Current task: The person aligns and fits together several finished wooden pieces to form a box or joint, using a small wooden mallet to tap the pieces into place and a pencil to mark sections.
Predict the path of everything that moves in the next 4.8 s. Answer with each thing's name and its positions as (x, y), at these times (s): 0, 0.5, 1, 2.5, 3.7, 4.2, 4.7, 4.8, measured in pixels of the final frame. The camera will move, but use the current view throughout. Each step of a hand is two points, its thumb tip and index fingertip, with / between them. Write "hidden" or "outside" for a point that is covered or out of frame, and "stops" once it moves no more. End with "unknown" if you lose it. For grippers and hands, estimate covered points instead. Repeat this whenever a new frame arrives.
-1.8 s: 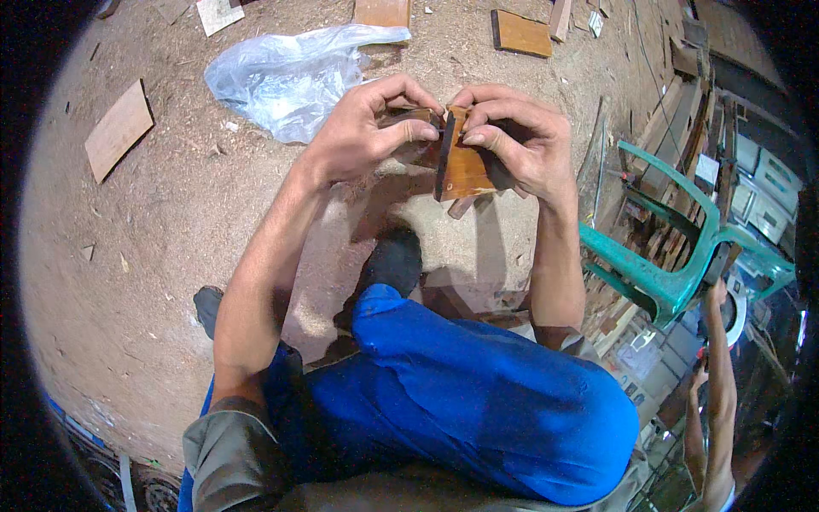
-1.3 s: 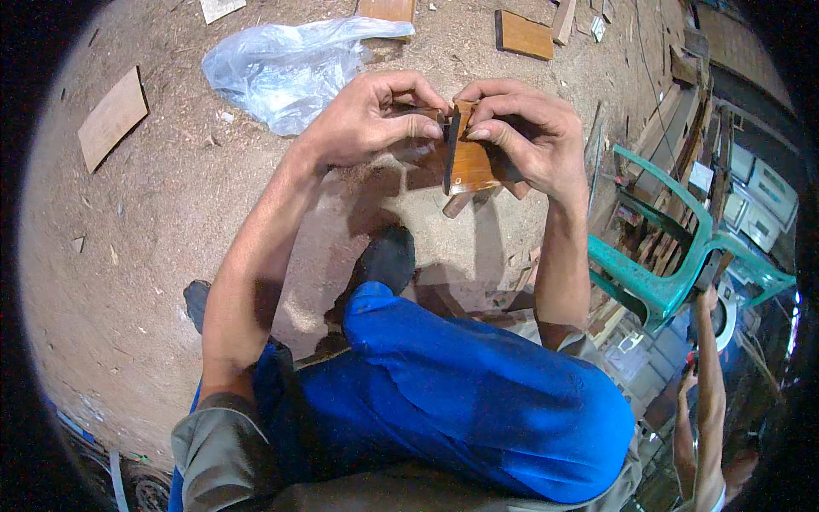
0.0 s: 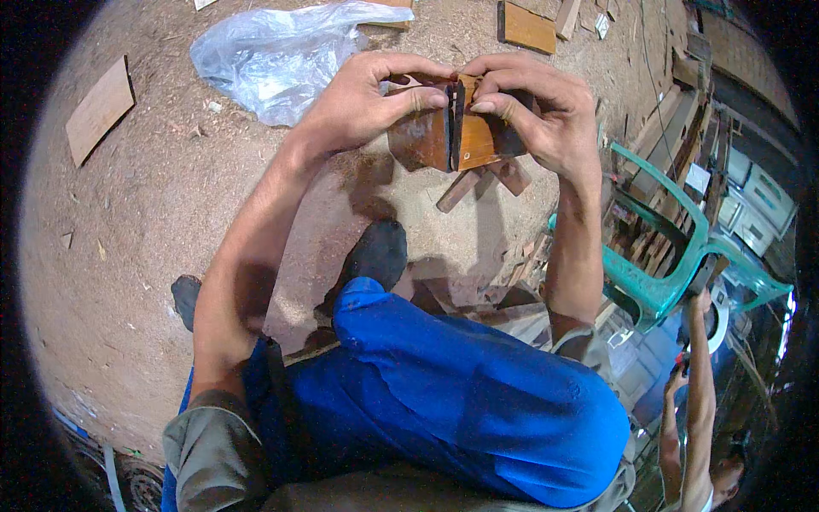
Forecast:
varnished wooden panel with dark edge: (420, 136) (417, 135) (412, 133) (428, 129) (480, 119) (473, 125) (456, 120) (454, 122)
varnished wooden panel with corner holes: (486, 133) (478, 133) (459, 133) (480, 138) (517, 115) (506, 120) (502, 127) (500, 127)
left hand: (446, 102)/(454, 77) (439, 102)/(444, 76) (433, 92)/(440, 60) (459, 178)/(454, 73) (491, 154)/(482, 66) (481, 155)/(482, 69) (473, 161)/(473, 59) (471, 159)/(477, 66)
right hand: (481, 104)/(480, 89) (477, 101)/(476, 88) (458, 102)/(463, 83) (483, 104)/(479, 95) (517, 83)/(515, 75) (515, 89)/(510, 81) (505, 94)/(502, 83) (506, 95)/(502, 83)

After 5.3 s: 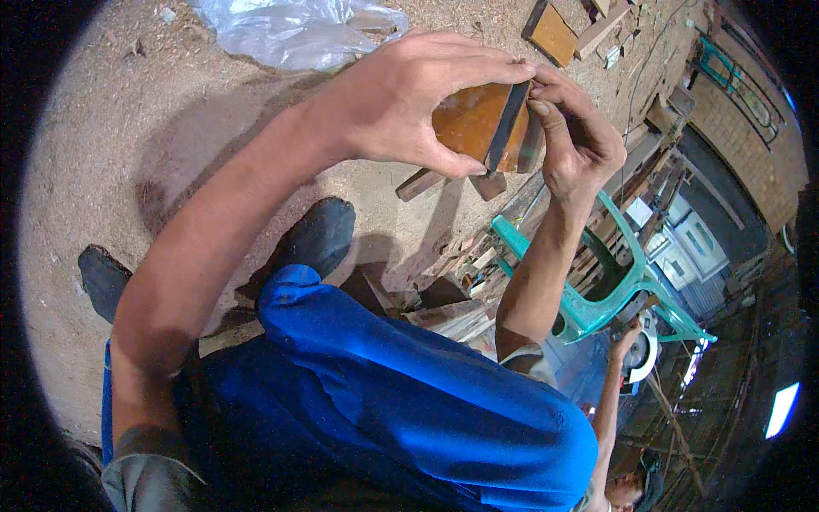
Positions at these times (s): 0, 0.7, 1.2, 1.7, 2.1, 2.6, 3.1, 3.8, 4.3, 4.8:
varnished wooden panel with dark edge: (471, 122) (464, 117) (450, 100) (449, 103) (454, 104) (455, 102) (454, 107) (460, 102) (444, 100) (444, 99)
varnished wooden panel with corner holes: (521, 138) (517, 139) (492, 108) (494, 115) (498, 117) (511, 131) (512, 141) (520, 133) (509, 131) (509, 131)
left hand: (464, 154)/(535, 73) (460, 152)/(518, 67) (447, 141)/(519, 55) (451, 150)/(514, 56) (456, 150)/(520, 58) (451, 145)/(507, 51) (452, 159)/(504, 57) (460, 159)/(515, 42) (464, 158)/(506, 56) (454, 154)/(508, 58)
right hand: (538, 100)/(540, 89) (533, 98)/(536, 85) (513, 90)/(523, 75) (514, 93)/(524, 82) (516, 96)/(526, 83) (520, 93)/(525, 78) (525, 92)/(527, 81) (524, 98)/(527, 83) (513, 92)/(519, 65) (528, 95)/(540, 83)

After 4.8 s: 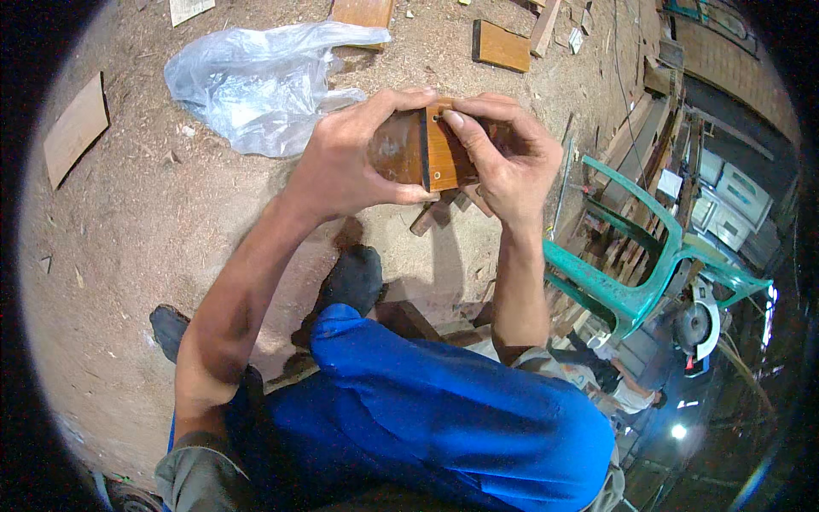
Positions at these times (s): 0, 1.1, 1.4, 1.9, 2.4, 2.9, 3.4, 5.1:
varnished wooden panel with dark edge: (397, 147) (377, 142) (392, 140) (394, 139) (400, 142) (407, 154) (403, 130) hidden
varnished wooden panel with corner holes: (452, 154) (423, 150) (437, 148) (441, 145) (439, 140) (468, 120) (444, 143) (435, 179)
left hand: (423, 186)/(430, 97) (406, 185)/(408, 89) (426, 188)/(427, 94) (428, 191)/(424, 92) (440, 197)/(436, 89) (435, 136)/(446, 102) (436, 113)/(436, 101) (449, 145)/(450, 136)
right hand: (456, 119)/(461, 105) (428, 111)/(435, 107) (446, 116)/(453, 111) (450, 117)/(456, 111) (460, 119)/(462, 110) (462, 122)/(468, 114) (451, 151)/(457, 110) (415, 205)/(475, 140)

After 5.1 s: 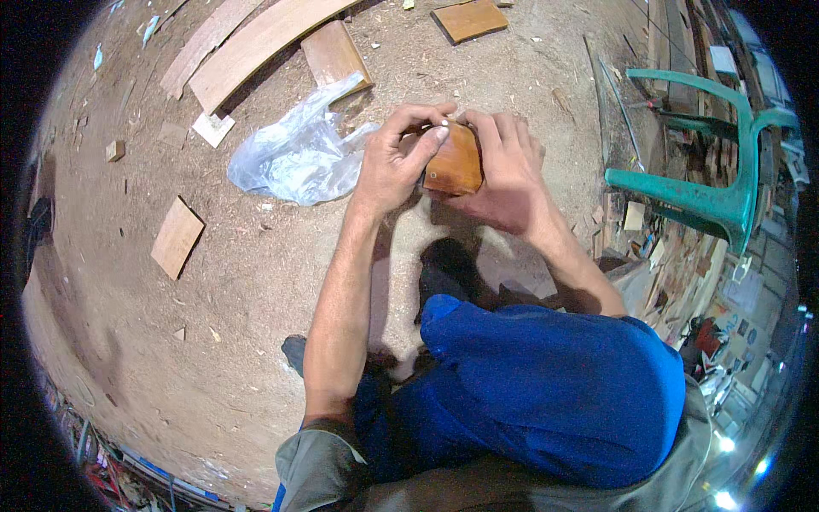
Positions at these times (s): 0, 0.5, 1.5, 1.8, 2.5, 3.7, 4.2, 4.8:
varnished wooden panel with dark edge: hidden hidden (394, 170) (393, 168) (391, 152) (426, 156) (423, 156) (418, 159)
varnished wooden panel with corner holes: (453, 161) (452, 157) (453, 140) (462, 139) (462, 141) (503, 142) (499, 150) (489, 154)
left hand: (445, 130)/(444, 122) (415, 127)/(417, 118) (405, 130)/(402, 120) (413, 130)/(408, 119) (428, 147)/(426, 110) (463, 206)/(430, 101) (460, 212)/(430, 107) (455, 208)/(428, 107)
right hand: (455, 189)/(467, 114) (458, 177)/(495, 113) (514, 138)/(497, 119) (510, 127)/(494, 126) (503, 128)/(488, 126) (537, 143)/(519, 129) (536, 151)/(520, 136) (526, 151)/(513, 137)

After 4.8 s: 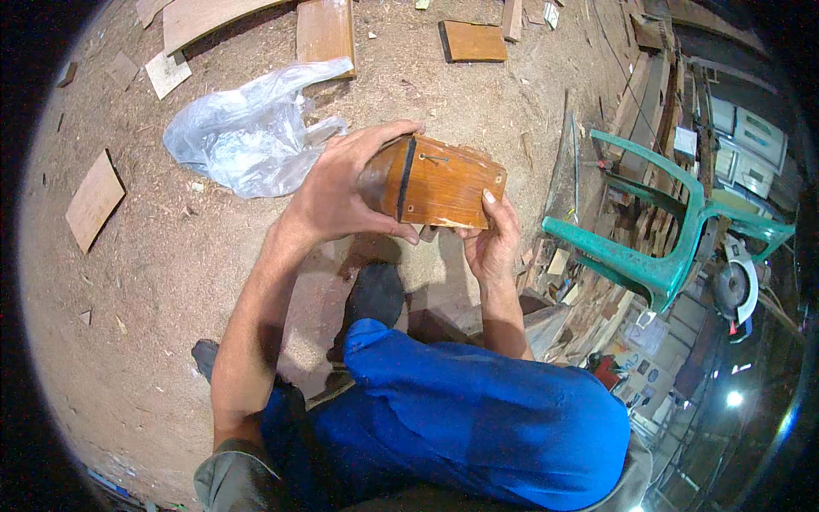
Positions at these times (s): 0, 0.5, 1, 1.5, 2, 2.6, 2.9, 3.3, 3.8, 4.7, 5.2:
varnished wooden panel with dark edge: (385, 177) (385, 176) (382, 177) (388, 177) (374, 161) (358, 143) (357, 145) (315, 159) (298, 157) stops
varnished wooden panel with corner holes: (452, 186) (454, 181) (451, 182) (452, 186) (433, 185) (368, 198) (368, 200) (334, 189) (345, 181) stops
left hand: (411, 238)/(416, 123) (410, 243)/(418, 123) (409, 241)/(419, 126) (427, 174)/(439, 138) (393, 159)/(403, 155) (305, 188)/(307, 180) (292, 178)/(302, 163) (281, 129)/(273, 124) (283, 129)/(265, 132) stops
right hand: (493, 193)/(481, 174) (494, 190)/(482, 171) (495, 190)/(480, 173) (490, 191)/(477, 175) (469, 192)/(457, 176) (403, 219)/(411, 200) (396, 226)/(411, 203) (409, 296)/(405, 220) (447, 310)/(413, 226) (447, 316)/(404, 235) (444, 310)/(408, 237)

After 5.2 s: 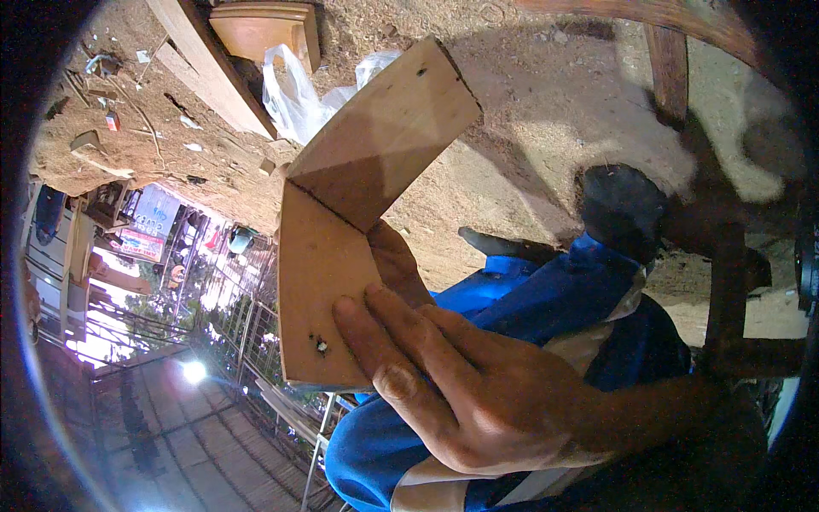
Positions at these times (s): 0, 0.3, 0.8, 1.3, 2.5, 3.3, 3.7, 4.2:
varnished wooden panel with dark edge: (384, 132) (382, 132) (389, 125) (383, 121) (437, 151) (429, 179) (417, 176) (402, 173)
varnished wooden panel with corner holes: (326, 284) (337, 282) (425, 253) (456, 228) (538, 271) (551, 288) (536, 288) (484, 259)
left hand: (301, 231)/(326, 190) (291, 231)/(317, 189) (311, 235)/(337, 196) (319, 238)/(343, 184) (456, 185)/(448, 164) (512, 218)/(487, 216) (515, 217)/(471, 207) (505, 217)/(435, 204)
right hand: (403, 409)/(381, 331) (413, 393)/(398, 325) (467, 352)/(526, 358) (571, 290)/(595, 271) (499, 227)/(510, 156) (601, 175)/(585, 110) (547, 272)/(561, 218) (508, 252)/(467, 251)

